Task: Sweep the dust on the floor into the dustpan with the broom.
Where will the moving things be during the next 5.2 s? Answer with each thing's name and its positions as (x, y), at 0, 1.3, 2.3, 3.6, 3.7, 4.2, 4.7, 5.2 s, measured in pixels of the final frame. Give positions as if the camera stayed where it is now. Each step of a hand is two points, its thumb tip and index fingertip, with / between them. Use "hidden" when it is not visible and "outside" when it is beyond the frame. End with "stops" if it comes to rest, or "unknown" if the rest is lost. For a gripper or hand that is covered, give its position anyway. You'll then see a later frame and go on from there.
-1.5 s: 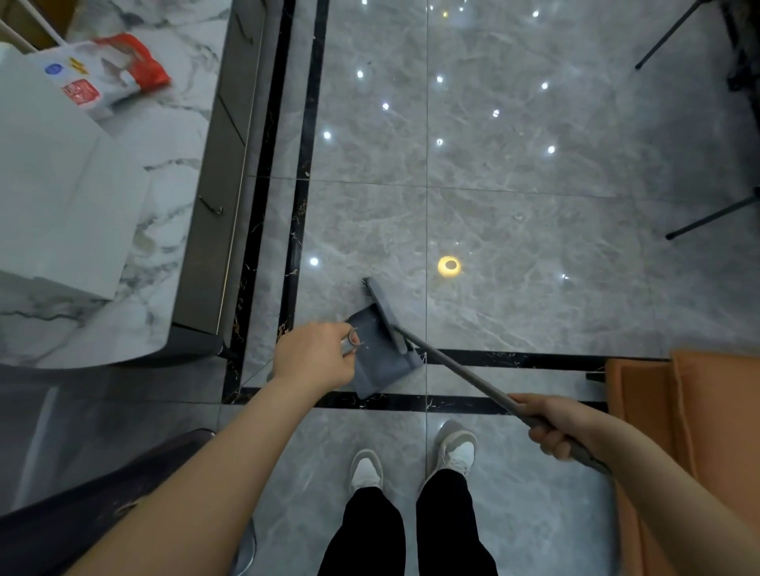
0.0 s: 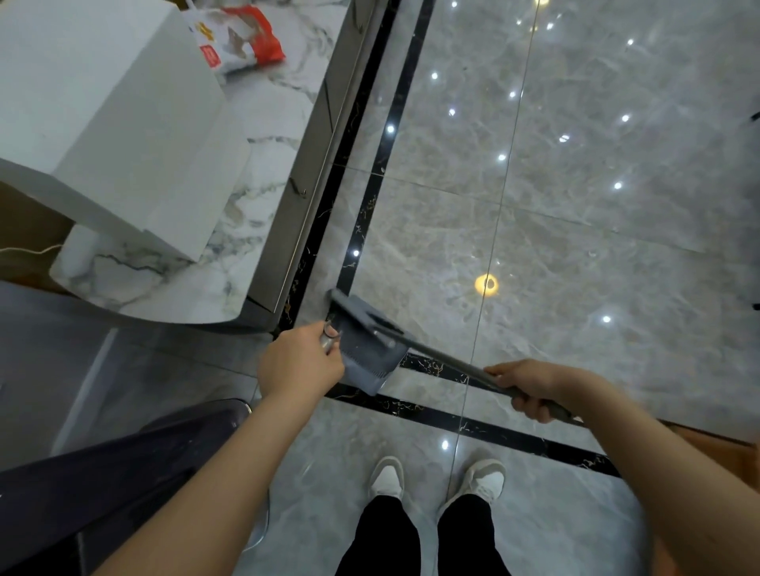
gray long-handled dustpan: (368, 356) (605, 224) (596, 175) (585, 179) (581, 171) (526, 138) (439, 94) (409, 85)
gray broom: (437, 355) (740, 250) (666, 226) (628, 218) (639, 202) (603, 133) (547, 79) (486, 75)
left hand: (332, 332)/(329, 335) (570, 214)/(575, 223) (563, 157)/(559, 164) (566, 156)/(562, 158) (563, 158)/(562, 160) (497, 142)/(497, 147) (403, 88)/(401, 104) (361, 82)/(364, 88)
right hand: (502, 380)/(479, 372) outside/(757, 293) (729, 254)/(696, 250) (709, 241)/(676, 241) (717, 224)/(685, 225) (660, 149)/(633, 154) (593, 90)/(571, 97) (526, 77)/(507, 86)

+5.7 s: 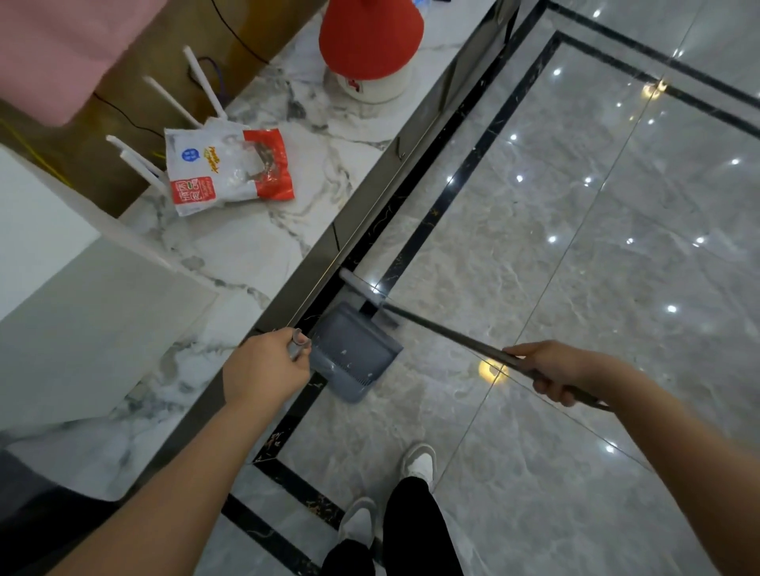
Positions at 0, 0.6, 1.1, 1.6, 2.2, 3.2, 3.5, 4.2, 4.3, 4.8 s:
gray long-handled dustpan: (353, 352) (369, 415) (373, 465) (381, 475) (533, 419) (738, 401) (733, 386) (731, 379) stops
gray broom: (456, 337) (532, 414) (500, 507) (489, 488) (666, 479) outside outside outside (757, 420) outside
left hand: (302, 343)/(302, 344) (306, 392)/(311, 395) (321, 446)/(320, 451) (328, 450)/(326, 458) (486, 409)/(483, 419) (702, 367)/(687, 368) (702, 358)/(690, 358) (705, 355)/(695, 354) stops
right hand: (524, 359)/(497, 350) (592, 473)/(563, 448) outside/(526, 549) (551, 550)/(528, 519) (733, 562)/(690, 534) outside outside outside outside outside

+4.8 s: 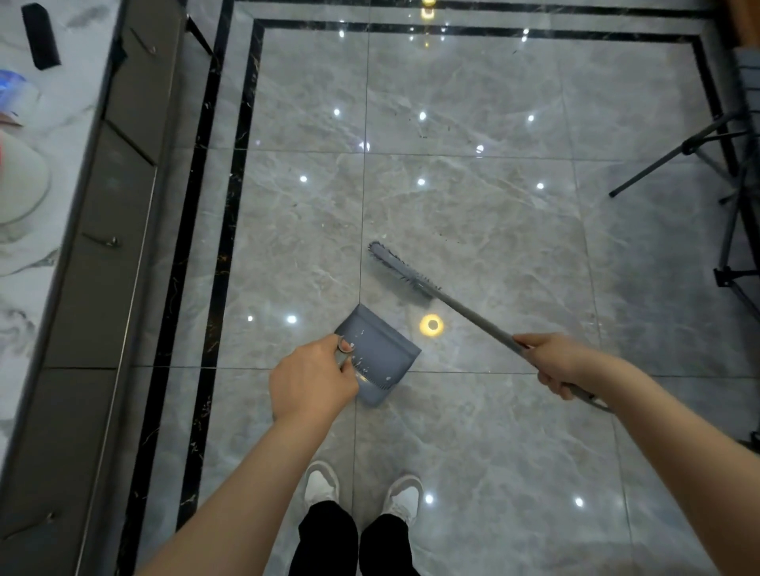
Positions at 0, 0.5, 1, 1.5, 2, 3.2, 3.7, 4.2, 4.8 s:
gray long-handled dustpan: (378, 354) (378, 357) (381, 366) (376, 366) (346, 372) (340, 387) (444, 408) (476, 415) (468, 419)
gray broom: (477, 319) (481, 329) (460, 378) (455, 378) (472, 326) (425, 386) (613, 407) (576, 466) (529, 462)
left hand: (344, 350)/(345, 342) (344, 349)/(345, 343) (345, 349)/(343, 346) (344, 347)/(342, 343) (305, 373)/(308, 374) (290, 376)/(293, 381) (399, 400)/(400, 405) (430, 396)/(432, 402) (428, 395)/(428, 400)
right hand: (534, 350)/(510, 336) (548, 357)/(524, 343) (531, 395)/(504, 386) (513, 404)/(488, 387) (522, 362)/(504, 346) (492, 419)/(471, 405) (670, 474)/(638, 451) (631, 527)/(600, 499) (589, 514)/(559, 487)

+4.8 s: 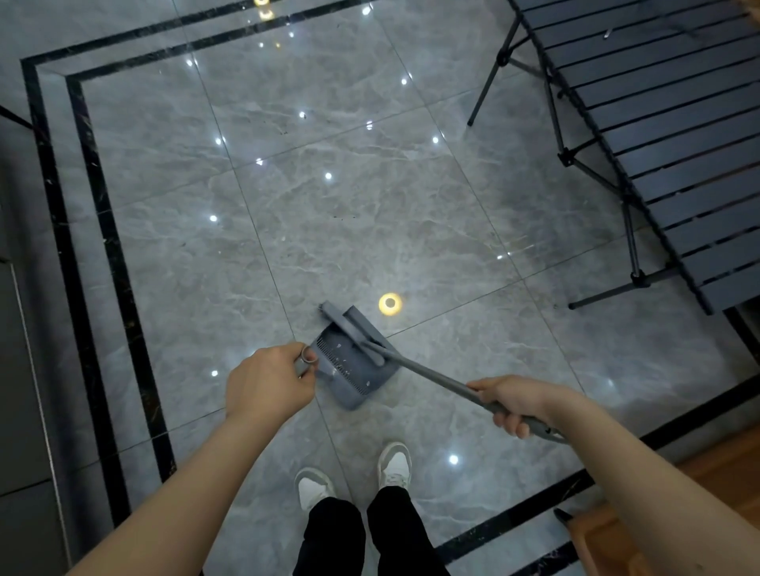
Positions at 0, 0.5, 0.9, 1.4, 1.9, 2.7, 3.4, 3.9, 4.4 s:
gray long-handled dustpan: (354, 361) (383, 358) (425, 358) (428, 356) (418, 355) (231, 385) (94, 387) (25, 319) (0, 252)
gray broom: (432, 375) (532, 335) (555, 384) (547, 357) (514, 362) (414, 307) (277, 269) (206, 225) (187, 159)
left hand: (308, 356)/(312, 361) (341, 354)/(336, 364) (383, 349)/(390, 346) (380, 345)/(385, 345) (380, 344)/(387, 341) (168, 394)/(173, 404) (4, 418)/(14, 419) outside outside
right hand: (486, 393)/(464, 384) (584, 373)/(563, 358) (604, 423)/(578, 409) (601, 398)/(578, 383) (578, 396)/(554, 383) (454, 330)/(442, 323) (312, 281)/(308, 279) (238, 231)/(236, 235) (221, 154)/(222, 168)

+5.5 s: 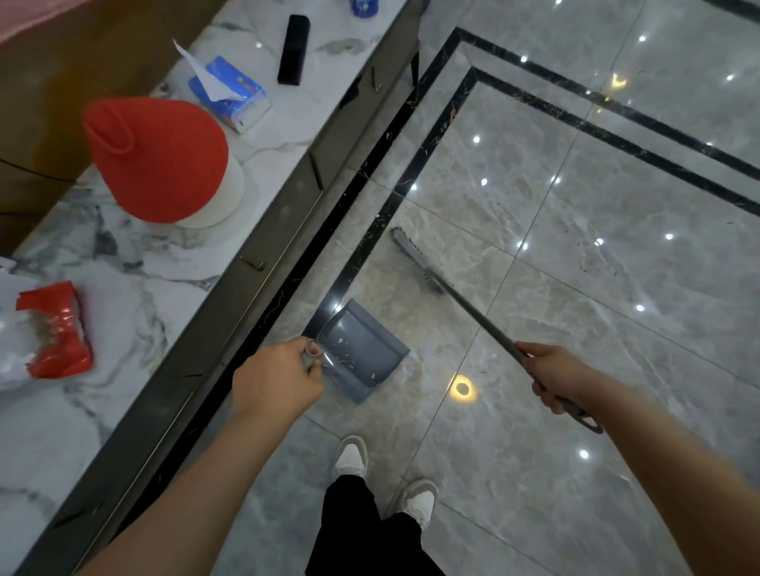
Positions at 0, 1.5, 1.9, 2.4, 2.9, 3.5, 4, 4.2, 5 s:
gray long-handled dustpan: (360, 350) (352, 366) (321, 357) (256, 343) (257, 335) (353, 355) (501, 402) (517, 402) (508, 409)
gray broom: (483, 322) (448, 379) (460, 321) (388, 313) (374, 321) (495, 340) (661, 430) (633, 452) (562, 452)
left hand: (314, 351)/(313, 357) (314, 349)/(312, 349) (279, 365)/(278, 376) (217, 349)/(219, 351) (222, 341)/(223, 341) (312, 367)/(312, 380) (463, 395)/(471, 413) (476, 395)/(488, 403) (477, 390)/(482, 391)
right hand: (530, 359)/(514, 342) (507, 403)/(485, 395) (506, 356)/(493, 339) (425, 337)/(414, 326) (431, 336)/(415, 325) (547, 373)/(531, 370) (711, 490)/(677, 463) (687, 517)/(646, 488) (625, 507)/(594, 479)

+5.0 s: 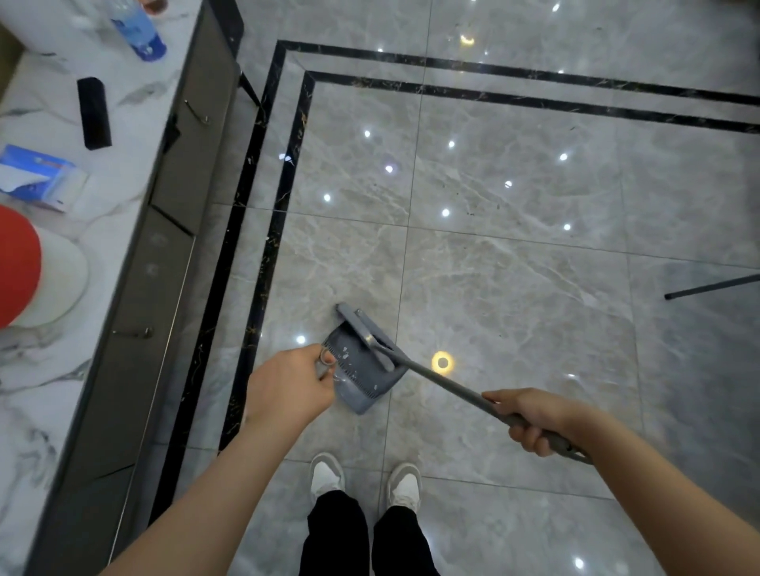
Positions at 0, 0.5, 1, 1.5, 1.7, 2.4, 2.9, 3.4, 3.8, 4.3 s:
gray long-handled dustpan: (362, 367) (402, 368) (463, 373) (455, 372) (449, 382) (333, 399) (302, 407) (291, 408) (281, 400) (263, 328)
gray broom: (445, 382) (554, 351) (571, 399) (559, 382) (518, 411) (505, 354) (405, 389) (387, 399) (388, 359) (390, 292)
left hand: (327, 362)/(333, 361) (359, 375)/(365, 382) (426, 364)/(427, 366) (423, 364)/(425, 364) (422, 364)/(424, 364) (288, 408)/(291, 419) (255, 412)/(258, 412) (256, 412)/(261, 409) (243, 418)/(248, 424) (211, 333)/(219, 338)
right hand: (503, 405)/(480, 394) (606, 395)/(581, 380) (618, 442)/(588, 423) (612, 421)/(585, 402) (582, 443)/(552, 427) (552, 387)/(534, 376) (463, 404)/(443, 399) (437, 411)/(420, 407) (439, 377)/(424, 376) (431, 308)/(427, 315)

